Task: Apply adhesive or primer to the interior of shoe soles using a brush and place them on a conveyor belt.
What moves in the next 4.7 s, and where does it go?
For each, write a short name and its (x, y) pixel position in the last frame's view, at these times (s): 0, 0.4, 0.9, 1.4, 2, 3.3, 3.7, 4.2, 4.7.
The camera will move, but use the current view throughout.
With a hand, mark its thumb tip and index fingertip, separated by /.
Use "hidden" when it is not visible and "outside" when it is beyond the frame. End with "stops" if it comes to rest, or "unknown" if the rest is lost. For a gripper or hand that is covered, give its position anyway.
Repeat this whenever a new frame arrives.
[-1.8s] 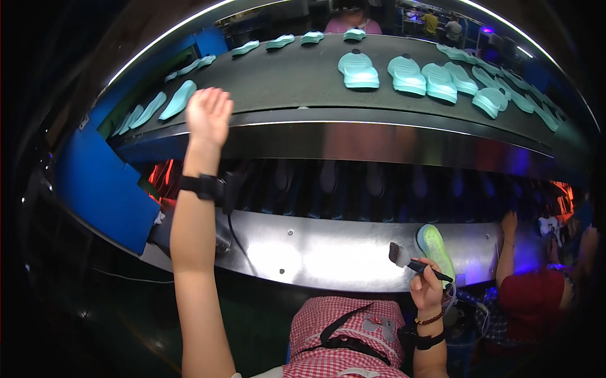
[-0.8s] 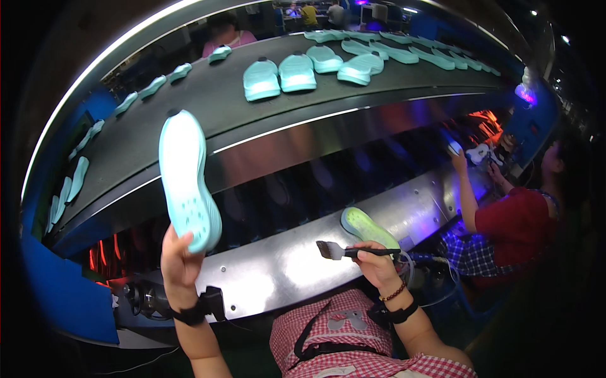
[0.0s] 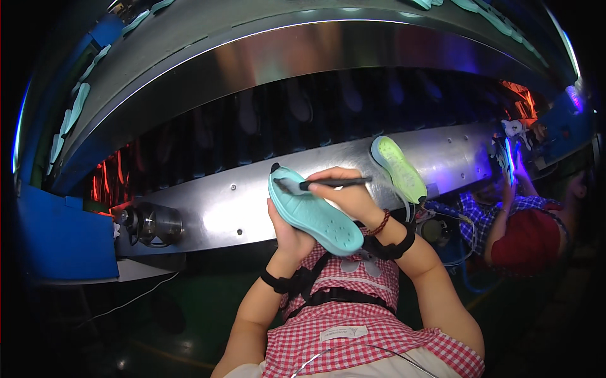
black-handled adhesive brush: (327, 183) (343, 217) (345, 230) (345, 212) (351, 237) (375, 236) (331, 222) (342, 251) (346, 217)
turquoise shoe sole: (312, 213) (292, 209) (280, 204) (256, 194) (293, 174) (272, 216) (291, 212) (268, 209) (253, 193)
left hand: (266, 200)/(299, 183) (245, 196)/(289, 180) (232, 194)/(279, 170) (197, 205)/(238, 161) (254, 204)/(290, 184) (214, 197)/(265, 185) (240, 200)/(283, 180) (212, 208)/(254, 173) (192, 204)/(235, 159)
right hand: (313, 189)/(310, 180) (337, 228)/(328, 219) (333, 246)/(322, 233) (343, 223)/(335, 208) (343, 249)/(333, 238) (370, 249)/(361, 233) (325, 229)/(322, 221) (330, 261)/(320, 251) (346, 228)/(337, 218)

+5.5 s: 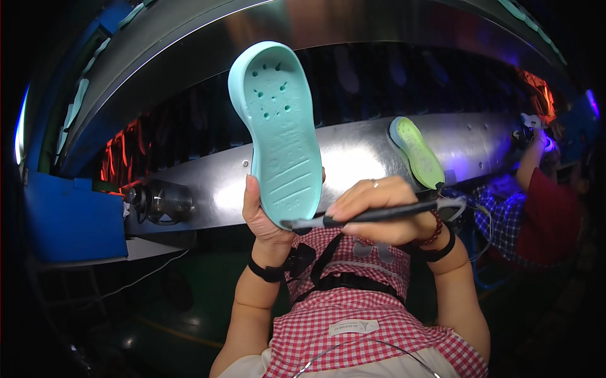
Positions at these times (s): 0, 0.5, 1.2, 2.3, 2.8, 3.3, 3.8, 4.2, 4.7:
black-handled adhesive brush: (358, 216) (361, 235) (380, 221) (358, 153) (343, 206) (400, 166) (397, 178) (411, 176) (380, 180)
turquoise shoe sole: (279, 137) (339, 174) (323, 197) (314, 175) (303, 166) (82, 81) (84, 90) stops
turquoise shoe sole: hidden hidden hidden hidden outside outside outside (191, 17) (287, 169)
left hand: (238, 175)/(282, 143) (291, 172)/(323, 166) (295, 192)/(313, 195) (285, 184)/(307, 173) (267, 182)/(290, 166) (67, 134)/(80, 100) outside (155, 29)/(158, 27) (270, 174)/(300, 162)
right hand: (348, 228)/(341, 215) (362, 251)/(349, 242) (386, 226)/(369, 224) (349, 158)/(348, 145) (353, 207)/(340, 197) (414, 168)/(403, 160) (398, 185)/(395, 169) (412, 180)/(411, 168) (379, 184)/(373, 171)

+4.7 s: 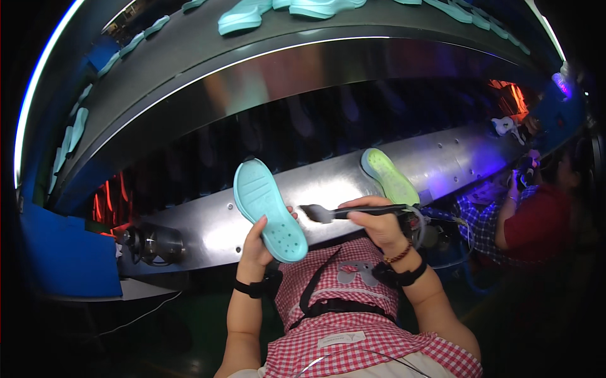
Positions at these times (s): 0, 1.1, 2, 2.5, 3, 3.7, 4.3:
black-handled adhesive brush: (352, 212) (331, 224) (349, 240) (337, 251) (339, 250) (362, 238) (366, 255)
turquoise shoe sole: (268, 210) (282, 222) (249, 217) (247, 218) (287, 190) (316, 230) (278, 229)
left hand: (254, 215)/(280, 203) (241, 220)/(286, 205) (203, 235)/(237, 190) (197, 234)/(236, 188) (252, 220)/(285, 202) (282, 230)/(306, 231) (213, 221)/(257, 217)
right hand: (351, 215)/(345, 204) (320, 235)/(312, 223) (336, 257)/(326, 246) (336, 260)/(326, 249) (333, 259)/(321, 247) (357, 254)/(343, 249) (363, 267)/(351, 257)

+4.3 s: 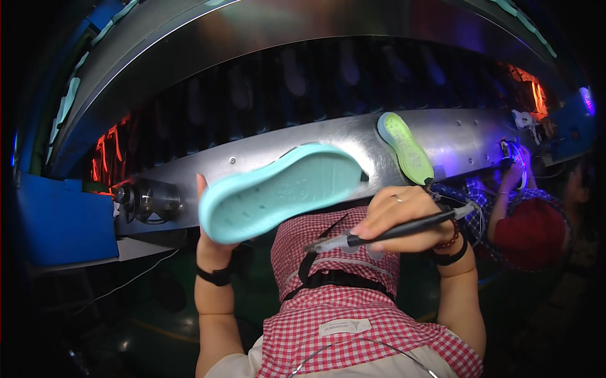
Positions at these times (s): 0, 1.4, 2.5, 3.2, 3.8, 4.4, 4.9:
black-handled adhesive brush: (379, 233) (350, 227) (338, 208) (366, 210) (378, 195) (351, 168) (335, 166)
turquoise shoe sole: (281, 193) (244, 180) (263, 134) (329, 180) (316, 197) (314, 173) (297, 169)
left hand: (208, 181)/(257, 178) (191, 189)/(233, 143) (228, 176)/(262, 143) (294, 171)/(318, 166) (294, 190)/(309, 181) (283, 179)/(311, 170) (270, 174)/(296, 164)
right hand: (373, 246)/(363, 234) (342, 234)/(332, 223) (330, 214)/(320, 204) (356, 230)/(341, 223) (377, 208)/(364, 201) (349, 172)/(341, 165) (324, 164)/(323, 151)

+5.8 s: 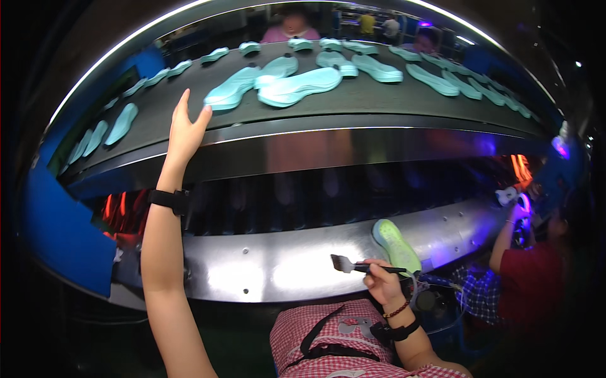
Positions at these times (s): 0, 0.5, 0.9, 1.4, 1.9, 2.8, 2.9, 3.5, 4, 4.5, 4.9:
black-handled adhesive brush: (367, 267) (372, 266) (375, 269) (338, 265) (318, 284) (339, 294) (332, 284) (343, 288) (347, 285) (348, 300) (370, 299)
turquoise shoe sole: (233, 89) (191, 139) (243, 272) (313, 283) (299, 276) (294, 275) (295, 271) (278, 261) (276, 259) (329, 259) (330, 287)
left hand: (208, 107)/(188, 92) (150, 157)/(148, 147) (211, 270)/(251, 257) (277, 265)/(317, 260) (264, 268)/(294, 256) (255, 265)/(297, 252) (250, 267)/(292, 250) (228, 265)/(275, 236) (225, 264)/(274, 234) (300, 268)/(317, 261) (314, 279)/(325, 280)
right hand: (373, 267)/(367, 262) (375, 267)/(368, 259) (374, 272)/(371, 262) (339, 266)/(335, 259) (313, 287)/(309, 278) (332, 304)/(321, 296) (327, 292)/(320, 283) (337, 298)/(332, 287) (347, 291)/(341, 283) (342, 312)/(333, 303) (367, 310)/(356, 307)

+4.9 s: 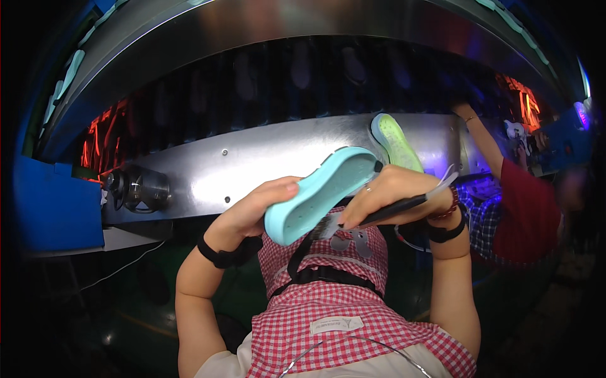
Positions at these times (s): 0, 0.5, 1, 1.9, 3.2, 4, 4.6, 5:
black-handled adhesive brush: (371, 215) (363, 204) (320, 202) (339, 198) (344, 238) (360, 212) (344, 175) (359, 195)
turquoise shoe sole: (320, 194) (294, 188) (280, 184) (240, 163) (283, 126) (317, 193) (310, 174) (270, 156)
left hand: (298, 184)/(314, 185) (238, 183)/(274, 179) (230, 171)/(284, 152) (175, 168)/(232, 121) (231, 150)/(278, 130) (290, 178)/(306, 186) (277, 173)/(301, 170) (226, 169)/(260, 156)
right hand: (366, 231)/(352, 226) (362, 218)/(354, 207) (316, 209)/(312, 197) (340, 204)/(329, 192) (338, 246)/(327, 234) (364, 221)/(347, 218) (346, 182)/(335, 171) (368, 193)/(356, 184)

